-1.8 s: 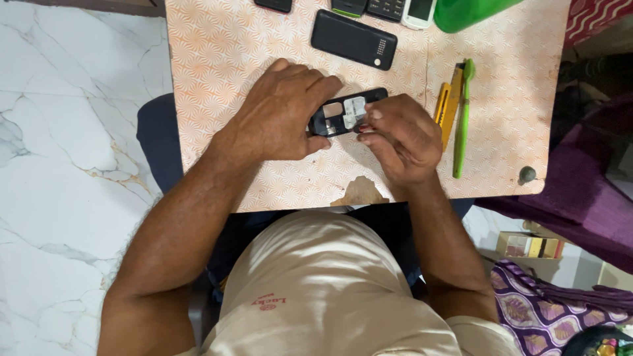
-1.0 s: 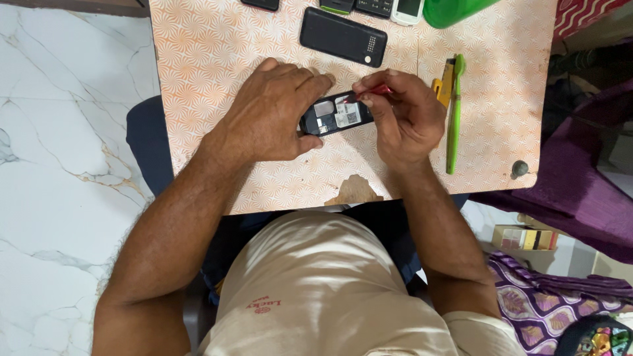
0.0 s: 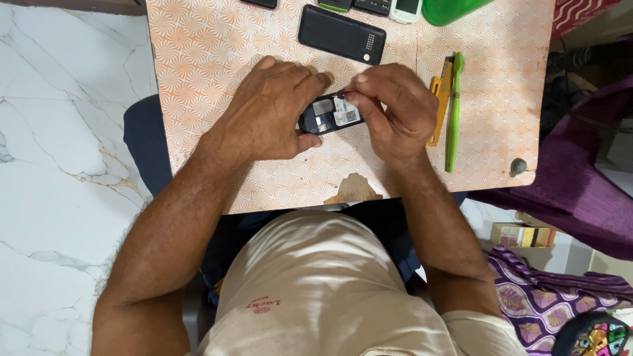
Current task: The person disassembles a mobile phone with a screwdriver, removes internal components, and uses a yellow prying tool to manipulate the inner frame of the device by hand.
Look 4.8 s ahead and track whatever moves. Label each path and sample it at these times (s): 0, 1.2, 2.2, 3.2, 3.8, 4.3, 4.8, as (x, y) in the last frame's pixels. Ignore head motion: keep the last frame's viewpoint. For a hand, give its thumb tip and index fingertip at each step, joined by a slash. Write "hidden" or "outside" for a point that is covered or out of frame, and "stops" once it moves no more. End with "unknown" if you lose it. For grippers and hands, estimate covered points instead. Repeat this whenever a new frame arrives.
red precision screwdriver: (351, 92) (344, 87) (341, 91) (351, 86) (328, 101) (317, 100) (316, 101)
left hand: (316, 145)/(328, 79) (312, 145)/(322, 78) (313, 146)/(323, 78) (314, 147)/(320, 47) stops
right hand: (349, 91)/(357, 79) (344, 88)/(349, 69) (338, 90)/(339, 74) (340, 88)/(362, 61) (313, 104)/(321, 84) (318, 102)/(318, 84) (313, 109)/(316, 87)

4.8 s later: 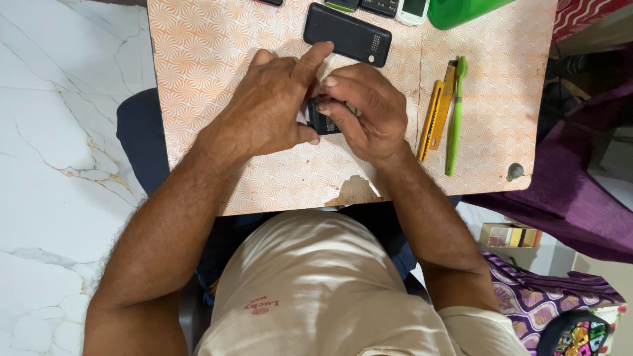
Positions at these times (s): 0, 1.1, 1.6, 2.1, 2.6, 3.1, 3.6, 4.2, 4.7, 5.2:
black keypad phone without back cover: (336, 118) (342, 113) (350, 109) stops
red precision screwdriver: (325, 98) (346, 90) (360, 122) (345, 134) (337, 137) (339, 131) (344, 133) (336, 132) (337, 132) (342, 129)
left hand: (316, 144)/(327, 40) (317, 145)/(330, 63) (314, 133)/(332, 98) (312, 136)/(329, 97) (311, 137)/(329, 99) (311, 136)/(328, 98) (311, 135)/(328, 97) (310, 136)/(328, 97) (303, 129)/(327, 99) (303, 130)/(326, 97)
right hand: (321, 107)/(328, 84) (347, 95)/(355, 71) (348, 127)/(368, 104) (328, 134)/(339, 118) (324, 138)/(329, 118) (330, 135)/(338, 114) (327, 139)/(342, 118) (334, 135)/(342, 118) (337, 137)/(342, 119) (344, 129)/(350, 115)

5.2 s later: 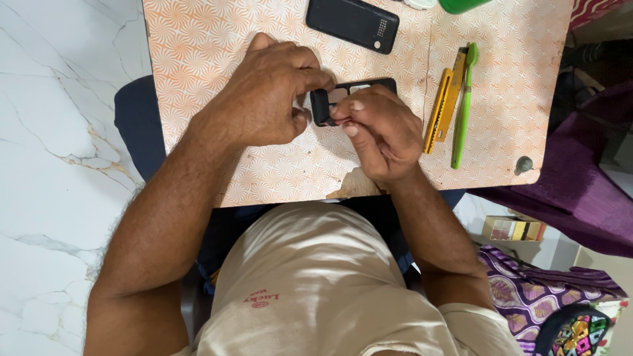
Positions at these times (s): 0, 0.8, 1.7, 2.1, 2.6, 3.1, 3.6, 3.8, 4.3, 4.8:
black keypad phone without back cover: (352, 100) (372, 103) (379, 107) (387, 97) (389, 109) (390, 110) (387, 106) (383, 112) (372, 113) (385, 92)
red precision screwdriver: (343, 121) (439, 90) hidden hidden (494, 93) stops
left hand: (304, 121)/(329, 87) (365, 138)/(371, 81) (369, 125)/(375, 97) (376, 103)/(383, 88) (377, 94)/(379, 99) (378, 98)/(375, 107) (378, 95)/(377, 102) (370, 98)/(375, 100) (363, 98)/(365, 80) (347, 96)/(380, 42)
right hand: (346, 121)/(353, 106) (416, 89)/(426, 65) (384, 106)/(398, 75) (383, 101)/(395, 77) (473, 112)/(463, 107) (396, 258)/(404, 234) (398, 206)/(438, 161) (386, 127)/(432, 71) (360, 133)/(384, 88) (373, 126)/(387, 59)

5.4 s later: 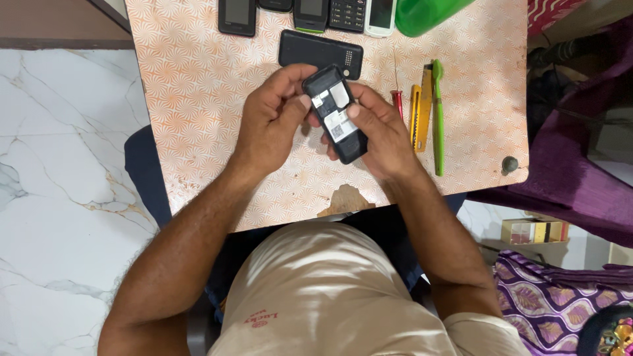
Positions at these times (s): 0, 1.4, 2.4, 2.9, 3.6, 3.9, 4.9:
left hand: (306, 98)/(315, 77) (312, 108)/(320, 87) (319, 118)/(320, 89) (318, 119)/(328, 89) (310, 112)/(321, 83) (310, 113)/(320, 84) (309, 118)/(320, 82)
right hand: (351, 106)/(331, 90) (345, 99)/(341, 77) (348, 98)/(339, 100) stops

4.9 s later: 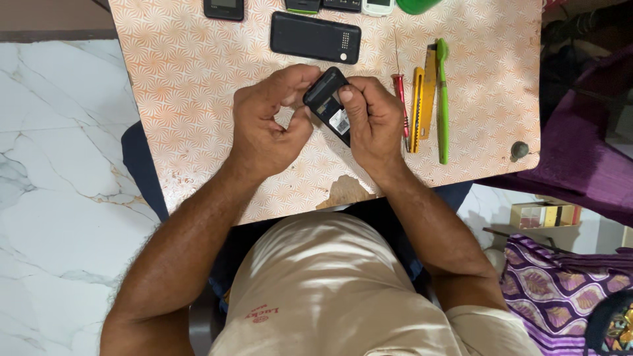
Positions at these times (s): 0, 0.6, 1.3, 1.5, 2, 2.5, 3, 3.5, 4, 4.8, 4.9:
black keypad phone without back cover: (332, 107) (332, 108) (326, 110) (327, 110) (326, 112) (325, 113) (334, 106) (337, 125) (337, 118) stops
left hand: (304, 108)/(312, 70) (302, 106)/(312, 72) (300, 101)/(300, 71) (301, 101)/(301, 72) (299, 103)/(298, 68) (295, 105)/(298, 66) (321, 108)/(318, 89) (314, 109)/(320, 75) (310, 105)/(319, 84) stops
right hand: (344, 91)/(340, 89) (341, 90)/(339, 89) (340, 93)/(336, 89) (339, 94)/(336, 91) (338, 96)/(335, 93) (338, 95)/(334, 93) (335, 97)/(361, 70) (334, 118)/(343, 73) (337, 119)/(338, 62) (334, 115)/(341, 60) (332, 109)/(342, 59)

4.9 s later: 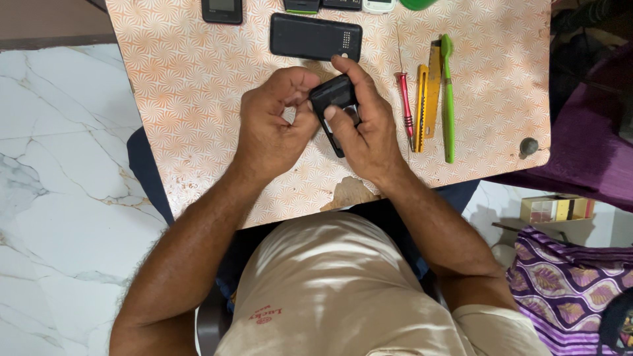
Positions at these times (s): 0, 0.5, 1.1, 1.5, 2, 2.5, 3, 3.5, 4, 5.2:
black keypad phone without back cover: (336, 114) (337, 112) (334, 112) (330, 113) (348, 103) (335, 107) (338, 111) (337, 111) (339, 118) (331, 116)
left hand: (309, 102)/(314, 81) (307, 102)/(315, 72) (312, 105)/(314, 72) (308, 107)/(308, 65) (319, 120)/(330, 69) (317, 94)/(314, 62) (308, 103)/(325, 72) (313, 105)/(322, 72) (320, 108)/(328, 72) (315, 115)/(329, 82)
right hand: (331, 109)/(340, 58) (333, 100)/(346, 59) (328, 100)/(338, 63) (324, 103)/(330, 70) (368, 63)/(367, 45) (339, 116)/(350, 71) (335, 104)/(340, 61) (330, 102)/(340, 62) (334, 98)/(337, 60) (335, 99)/(336, 67)

